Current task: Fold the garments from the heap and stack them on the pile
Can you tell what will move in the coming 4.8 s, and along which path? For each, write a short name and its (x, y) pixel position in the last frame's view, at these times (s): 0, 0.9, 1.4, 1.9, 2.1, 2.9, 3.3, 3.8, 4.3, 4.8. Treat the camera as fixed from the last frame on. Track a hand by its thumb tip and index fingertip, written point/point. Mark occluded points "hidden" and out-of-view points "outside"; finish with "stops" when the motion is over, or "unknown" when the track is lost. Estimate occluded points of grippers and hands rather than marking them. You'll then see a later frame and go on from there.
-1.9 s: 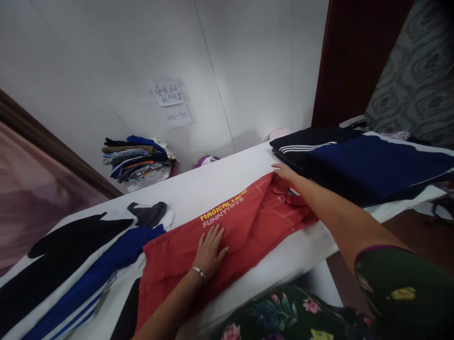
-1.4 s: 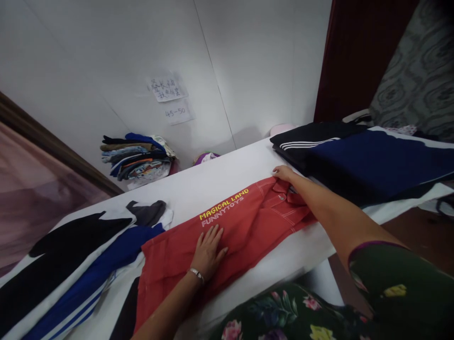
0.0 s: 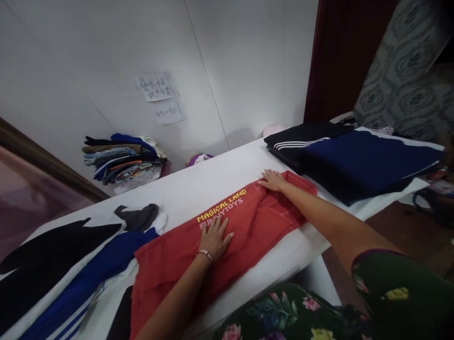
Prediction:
red collared shirt with yellow lettering: (227, 235) (227, 235) (227, 235) (225, 237) (225, 237) (226, 240) (226, 245) (226, 245) (235, 243) (239, 239)
right hand: (258, 184)/(261, 176) (241, 212)/(240, 201) (248, 222)/(246, 209) (319, 208)/(313, 198) (316, 207)/(311, 199) (314, 206)/(306, 196) (299, 221)/(299, 206) (282, 226)/(275, 209) (255, 245)/(247, 225) (255, 245)/(247, 225)

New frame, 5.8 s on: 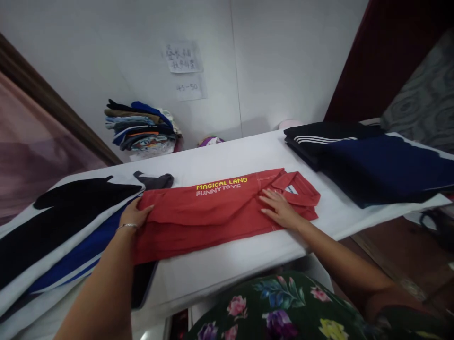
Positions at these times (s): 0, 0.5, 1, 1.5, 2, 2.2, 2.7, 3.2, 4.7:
red collared shirt with yellow lettering: (228, 213) (228, 214) (246, 212) (251, 209) (249, 211) (248, 212) (253, 215) (251, 213) (242, 209)
left hand: (151, 203)/(141, 198) (153, 201)/(142, 194) (176, 203)/(169, 198) (209, 238)/(208, 230) (194, 234)/(197, 229) (188, 235)/(194, 229) (172, 242)/(178, 235) (174, 246)/(182, 240) (207, 189)/(208, 186)
right hand: (266, 208)/(261, 195) (301, 189)/(303, 178) (324, 189)/(325, 180) (323, 215)/(310, 208) (324, 209)/(315, 204) (325, 211)/(316, 206) (324, 217)/(314, 208) (316, 220)/(306, 218) (284, 178)/(283, 179)

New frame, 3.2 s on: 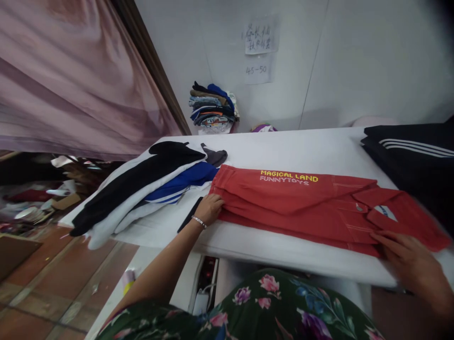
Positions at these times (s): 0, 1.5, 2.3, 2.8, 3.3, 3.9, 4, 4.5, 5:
red collared shirt with yellow lettering: (299, 206) (295, 193) (290, 196) (291, 198) (294, 197) (294, 202) stops
left hand: (220, 207)/(226, 205) (255, 171)/(255, 168) (252, 169)/(248, 170) (253, 169)/(245, 172) (253, 175)/(250, 167) (254, 179)/(249, 170) stops
right hand: (381, 248)/(365, 240) (348, 185)/(345, 186) (350, 179)/(351, 178) (353, 178)/(358, 181) (360, 180)/(363, 173) (329, 186)/(333, 175) (321, 190)/(325, 179) (318, 198)/(322, 186) (351, 185)/(360, 180)

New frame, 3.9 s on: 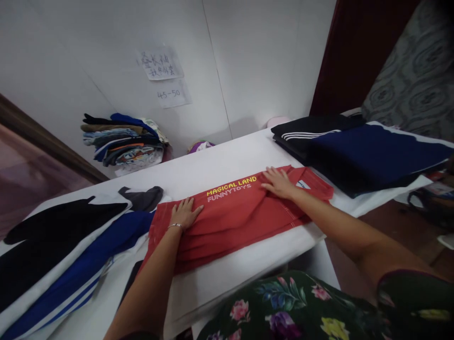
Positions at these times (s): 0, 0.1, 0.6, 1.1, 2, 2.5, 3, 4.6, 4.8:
red collared shirt with yellow lettering: (237, 218) (237, 218) (237, 218) (237, 218) (237, 218) (242, 226) (244, 222) hidden (237, 220)
left hand: (201, 206)/(194, 198) (201, 206)/(194, 199) (200, 206)/(193, 198) (200, 207)/(195, 199) (201, 206)/(194, 201) (159, 214)/(160, 217) (157, 219)/(156, 233) unknown
right hand: (264, 185)/(264, 173) (260, 191)/(260, 179) (260, 199)/(260, 186) (278, 176)/(282, 170) (249, 208)/(247, 196) unknown

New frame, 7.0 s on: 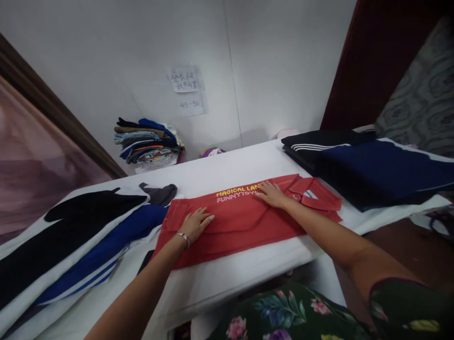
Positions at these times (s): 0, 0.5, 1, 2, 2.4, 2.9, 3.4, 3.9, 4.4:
left hand: (213, 218)/(211, 213) (212, 220)/(208, 209) (212, 219)/(208, 208) (219, 238)/(220, 226) (220, 239)/(220, 226) (220, 239)/(221, 227) (223, 242)/(222, 229) (172, 223)/(166, 224) (176, 212)/(177, 223)
right hand: (257, 194)/(258, 187) (276, 184)/(282, 179) (286, 186)/(287, 181) (337, 216)/(330, 213) (335, 213)/(327, 210) (291, 218)/(291, 205) (244, 223)/(242, 206) (245, 228)/(242, 212) (245, 228)/(242, 212)

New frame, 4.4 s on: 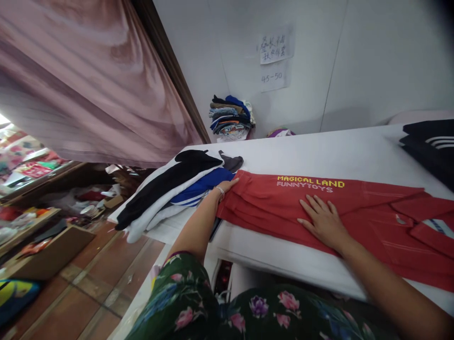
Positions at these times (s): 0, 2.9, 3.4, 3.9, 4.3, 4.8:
red collared shirt with yellow lettering: (319, 212) (406, 222) (395, 224) (393, 223) (388, 224) (388, 224)
left hand: (240, 178)/(238, 187) (365, 197)/(352, 175) (395, 214)/(367, 191) (368, 192)/(346, 178) (359, 192)/(338, 178) (349, 185)/(334, 178)

